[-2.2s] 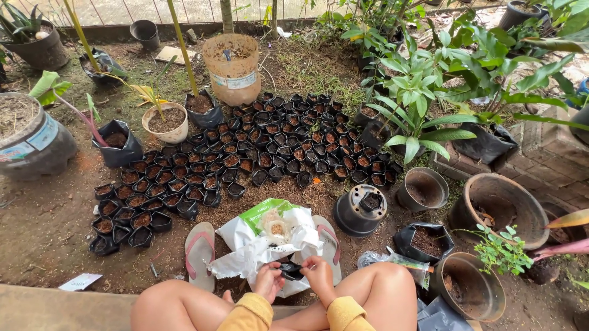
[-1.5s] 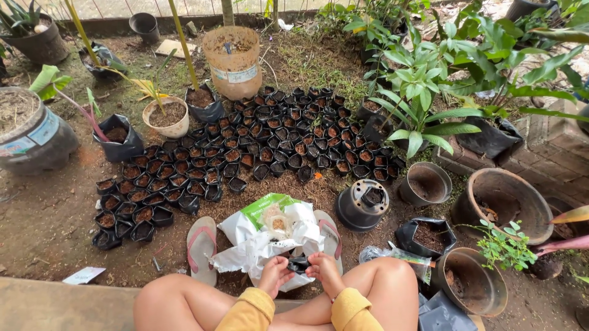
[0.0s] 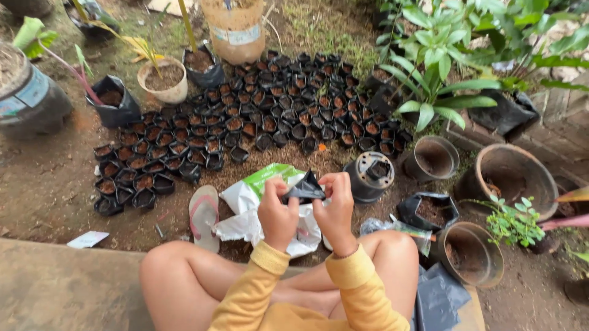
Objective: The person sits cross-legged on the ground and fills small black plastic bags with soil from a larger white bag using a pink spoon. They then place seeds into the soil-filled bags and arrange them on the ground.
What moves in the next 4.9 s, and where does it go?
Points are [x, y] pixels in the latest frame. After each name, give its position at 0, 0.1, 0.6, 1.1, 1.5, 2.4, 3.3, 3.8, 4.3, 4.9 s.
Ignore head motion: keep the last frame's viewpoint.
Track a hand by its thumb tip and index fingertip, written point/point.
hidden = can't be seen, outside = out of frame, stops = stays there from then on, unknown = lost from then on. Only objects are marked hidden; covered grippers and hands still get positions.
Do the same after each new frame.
small black plastic bag: [306, 190] [304, 188] [312, 198] [307, 192] [307, 188] [307, 208] [309, 202] [310, 197] [310, 200] [309, 206]
left hand: [294, 196]/[286, 190] [288, 192]/[281, 185] [307, 191]/[306, 190] [296, 187]/[293, 193] [290, 189]/[291, 187] [299, 201]/[296, 204] [297, 196]/[296, 198] [294, 195]/[292, 197] [291, 202]/[291, 199] [296, 212]/[299, 197]
right hand: [317, 196]/[319, 186] [318, 193]/[321, 187] [317, 193]/[314, 187] [314, 194]/[322, 192] [327, 192]/[325, 189] [310, 206]/[313, 204] [312, 198]/[322, 193] [322, 202]/[325, 198] [328, 202]/[327, 197] [324, 203]/[324, 204]

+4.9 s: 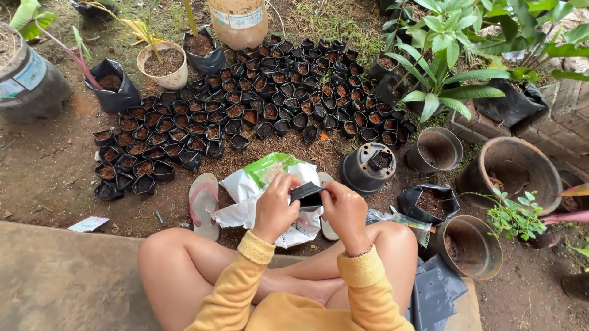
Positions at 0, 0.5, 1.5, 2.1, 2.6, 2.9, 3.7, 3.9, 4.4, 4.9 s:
small black plastic bag: [307, 196] [305, 205] [296, 204] [276, 198] [273, 197] [269, 195] [296, 216] [297, 223] [296, 214] [290, 196]
left hand: [295, 201]/[297, 187] [298, 199]/[296, 196] [307, 221]/[299, 193] [286, 217]/[278, 187] [283, 216]/[274, 190] [279, 213]/[270, 188] [305, 229]/[299, 200] [303, 234]/[299, 202] [309, 234]/[297, 198] [303, 215]/[292, 181]
right hand: [322, 193]/[323, 193] [313, 202]/[314, 193] [334, 191]/[340, 160] [357, 183]/[376, 159] [347, 191]/[353, 165] [348, 190]/[350, 165] [297, 238]/[297, 226] [304, 253]/[306, 250] outside unknown

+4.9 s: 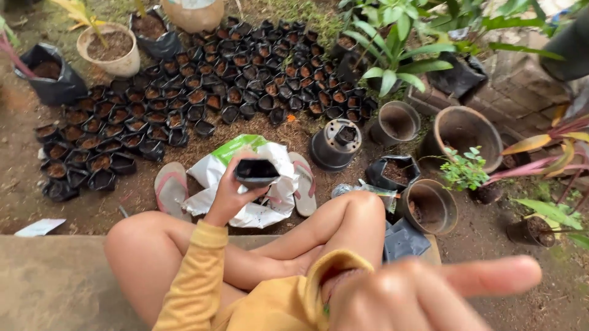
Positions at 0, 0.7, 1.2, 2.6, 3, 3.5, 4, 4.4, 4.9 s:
small black plastic bag: [256, 172] [250, 172] [222, 156] [228, 162] [236, 163] [239, 166] [236, 165] [236, 166] [232, 163]
pink spoon: hidden hidden [280, 203] [279, 209] [289, 201] [270, 168] [244, 159] [244, 159] [273, 169]
left hand: [271, 190]/[257, 157] [265, 195]/[257, 153] [244, 165]/[220, 152] [246, 172]/[221, 149] [252, 175]/[230, 149] [254, 178]/[235, 153] [254, 176]/[232, 154] [255, 176]/[233, 155] [251, 172]/[225, 153]

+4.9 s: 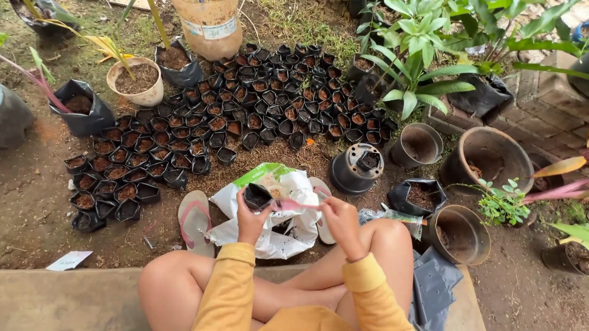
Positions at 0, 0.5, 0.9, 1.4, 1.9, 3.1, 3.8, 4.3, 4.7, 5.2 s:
pink spoon: [300, 205] [305, 230] [297, 223] [290, 231] [289, 235] [304, 204] [278, 192] [279, 197] stops
right hand: [321, 205]/[319, 209] [316, 229]/[316, 232] [308, 231]/[305, 222] [299, 231]/[299, 230] [290, 240]/[292, 238] [333, 207]/[329, 216] [299, 205]/[296, 200] stops

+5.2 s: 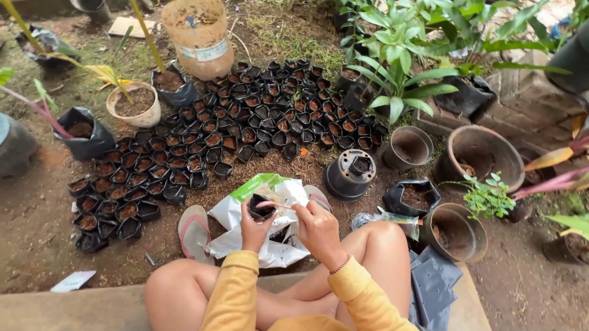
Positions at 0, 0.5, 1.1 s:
small black plastic bag: [260, 208] [248, 208] [247, 207]
pink spoon: [277, 205] [307, 229] [295, 233]
left hand: [278, 216]/[254, 199] [267, 212]/[241, 201] [265, 211]/[240, 200]
right hand: [299, 211]/[291, 209] [330, 218]/[328, 224] [302, 236]/[299, 231]

